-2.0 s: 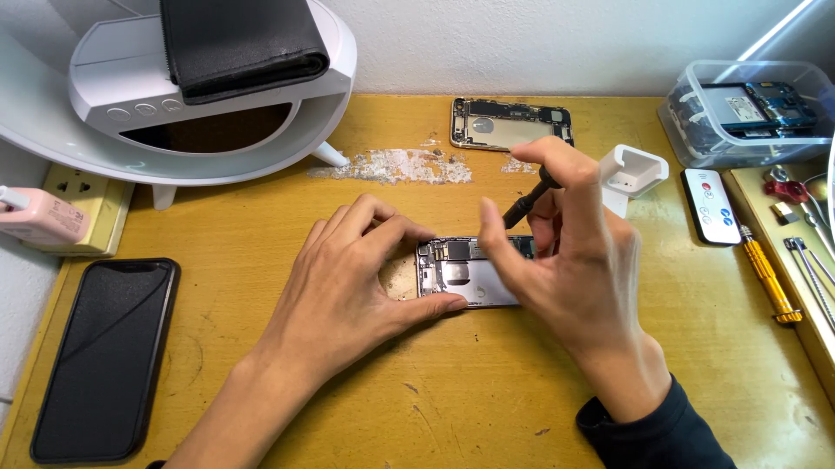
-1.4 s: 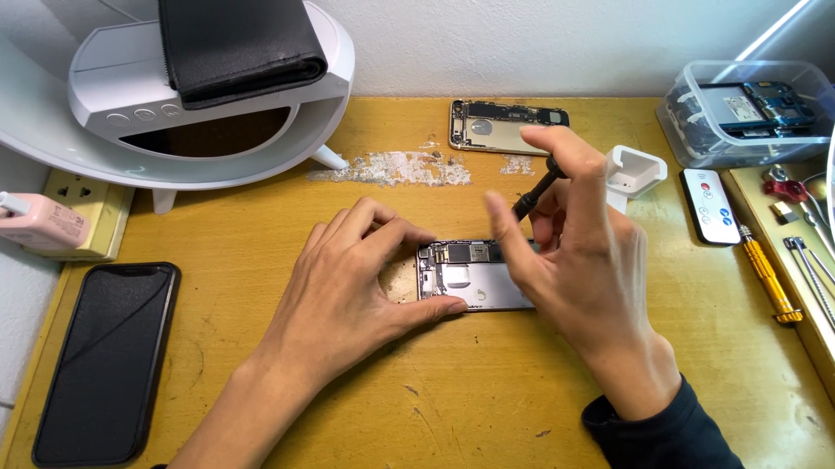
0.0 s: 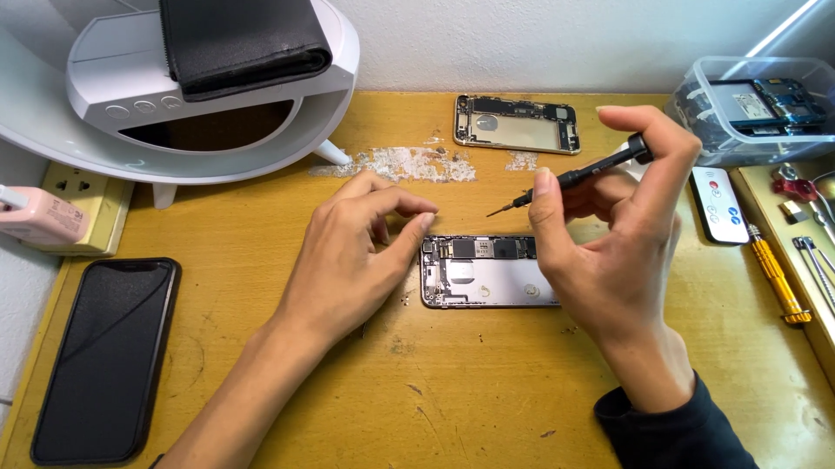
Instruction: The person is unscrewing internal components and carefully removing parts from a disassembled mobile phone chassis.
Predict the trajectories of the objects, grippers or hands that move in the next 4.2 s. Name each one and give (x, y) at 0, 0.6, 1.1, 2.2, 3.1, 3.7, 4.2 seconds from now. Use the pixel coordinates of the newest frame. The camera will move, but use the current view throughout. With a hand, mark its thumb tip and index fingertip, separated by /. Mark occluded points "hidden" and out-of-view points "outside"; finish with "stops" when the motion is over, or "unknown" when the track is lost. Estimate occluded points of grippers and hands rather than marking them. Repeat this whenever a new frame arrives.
black precision screwdriver: (571, 179) (544, 191) (527, 197) (512, 199) (585, 186) (573, 195) (567, 204)
left hand: (431, 219)/(434, 218) (439, 239)/(431, 242) (437, 229)/(423, 238) (436, 232)/(436, 227) (455, 262)/(445, 233) (452, 262)/(435, 242) (456, 262)/(435, 245)
right hand: (542, 172)/(605, 124) (514, 191)/(569, 137) (496, 197)/(553, 143) (480, 202)/(539, 155) (559, 177)/(595, 141) (542, 171)/(574, 153) (554, 164)/(556, 132)

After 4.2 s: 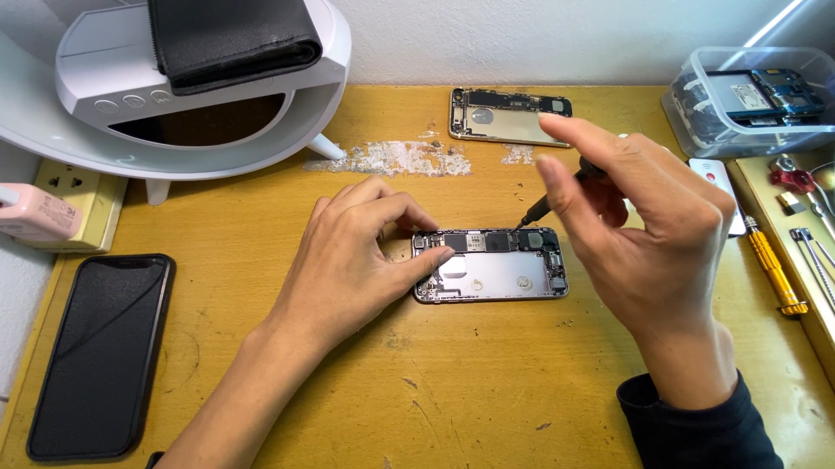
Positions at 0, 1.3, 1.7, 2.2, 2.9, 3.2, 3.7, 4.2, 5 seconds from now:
black precision screwdriver: (561, 195) (560, 196) (562, 191) (505, 200) (493, 206) (533, 188) (582, 189) (574, 195) (570, 196)
left hand: (451, 256)/(430, 239) (449, 263)/(434, 246) (449, 264)/(435, 244) (450, 260)/(435, 205) (448, 256)/(438, 205) (448, 252)/(433, 202) (448, 258)/(443, 214) (451, 261)/(452, 238) (451, 261)/(451, 240)
right hand: (547, 156)/(549, 123) (584, 170)/(565, 107) (533, 174)/(569, 127) (473, 212)/(529, 186) (467, 214)/(514, 209) (502, 182)/(557, 147) (571, 157)/(587, 132) (539, 166)/(571, 142) (563, 153)/(577, 105)

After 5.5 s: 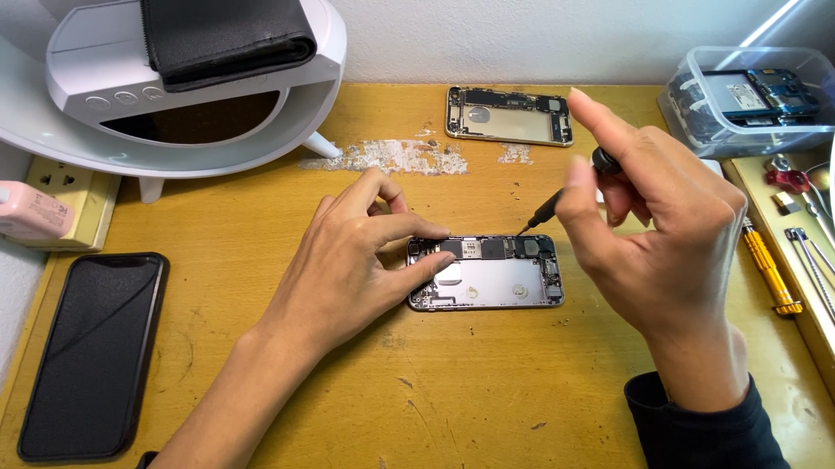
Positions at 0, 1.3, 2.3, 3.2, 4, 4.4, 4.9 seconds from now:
black precision screwdriver: (566, 195) (567, 191) (501, 201) (579, 198) (586, 201) (576, 216) (581, 218)
left hand: (445, 260)/(449, 240) (446, 257)/(449, 239) (446, 265)/(447, 204) (450, 263)/(448, 208) (446, 263)/(452, 232) stops
right hand: (582, 160)/(575, 100) (544, 172)/(564, 133) (480, 204)/(519, 191) (559, 175)/(593, 166) (571, 184)/(592, 171) (545, 168)/(568, 191) (595, 182)/(555, 155)

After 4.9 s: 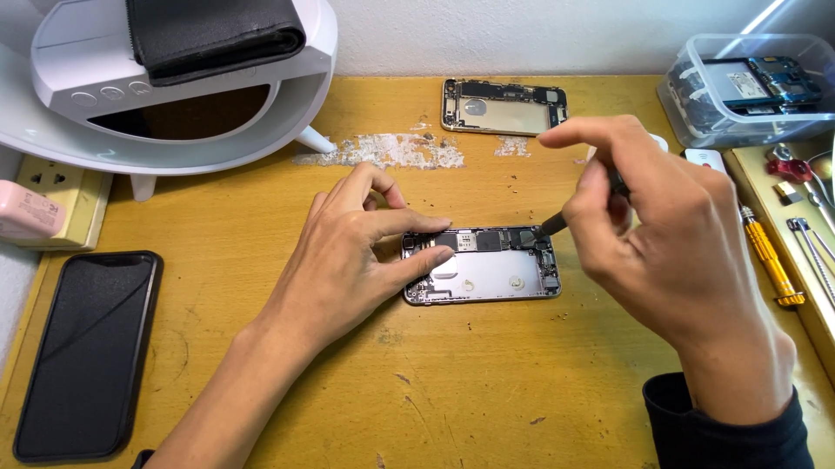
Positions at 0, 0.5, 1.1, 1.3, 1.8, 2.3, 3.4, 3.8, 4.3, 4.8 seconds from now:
black precision screwdriver: (579, 210) (577, 205) (578, 203) (579, 200) (597, 188) (615, 179) (605, 183) (602, 185) stops
left hand: (444, 256)/(447, 226) (444, 256)/(450, 227) (444, 255)/(450, 225) (444, 255)/(450, 224) (475, 259)/(470, 224) (490, 241)/(506, 253) (489, 245)/(510, 251) (502, 241)/(508, 245) (453, 189)/(435, 210) (446, 187)/(439, 199)
right hand: (592, 173)/(551, 146) (550, 164)/(545, 128) (546, 184)/(570, 117) (546, 187)/(577, 129) (573, 154)/(620, 118) (594, 141)/(644, 106) (580, 151)/(623, 114) (577, 153)/(621, 113) (569, 158)/(611, 118) (568, 160)/(609, 119)

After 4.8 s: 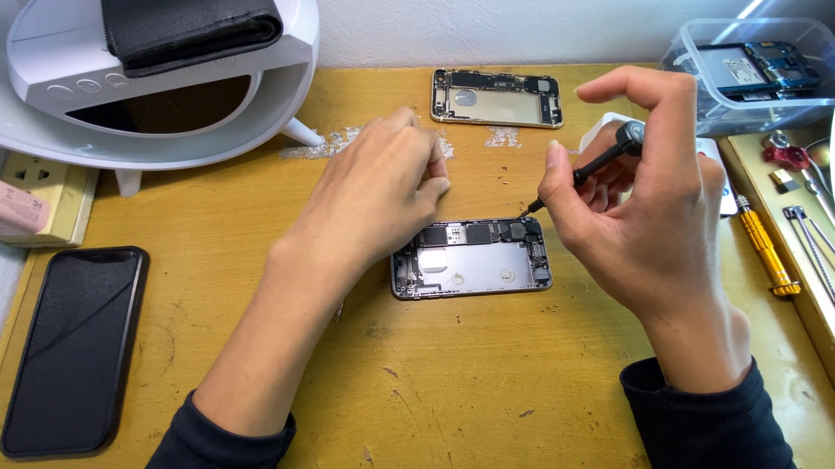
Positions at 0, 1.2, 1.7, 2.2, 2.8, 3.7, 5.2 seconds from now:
black precision screwdriver: (583, 173) (570, 183) (566, 185) (566, 187) (556, 199) (558, 196) (566, 187)
left hand: (434, 179)/(426, 190) (482, 228)/(475, 213) (486, 240)/(478, 228) (484, 241)/(482, 225) (482, 240)/(484, 229) (485, 238)/(490, 225) (473, 232)/(485, 237)
right hand: (553, 147)/(592, 103) (546, 159)/(569, 116) (527, 166)/(536, 143) (542, 161)/(545, 138) (539, 154)/(518, 144) (546, 169)/(495, 147) (582, 138)/(546, 126)

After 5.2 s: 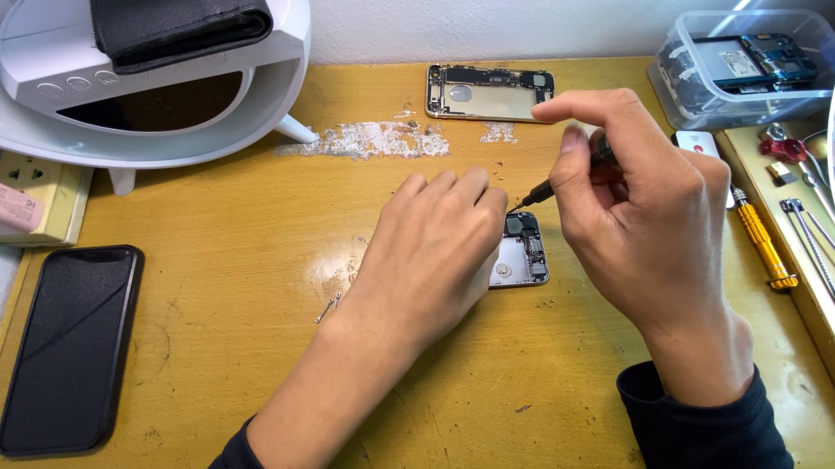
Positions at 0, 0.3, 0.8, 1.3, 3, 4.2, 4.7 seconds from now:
black precision screwdriver: (561, 181) (561, 182) (563, 180) (561, 182) (582, 155) (588, 126) (594, 123)
left hand: (469, 228)/(481, 232) (464, 241)/(479, 235) (468, 232)/(473, 232) (423, 181)/(414, 187) (484, 205)/(487, 205) unknown
right hand: (577, 131)/(540, 119) (575, 130)/(541, 121) (578, 129)/(543, 122) (576, 131)/(540, 125) (593, 111)/(613, 85) (572, 102)/(626, 75) (581, 95)/(631, 70)

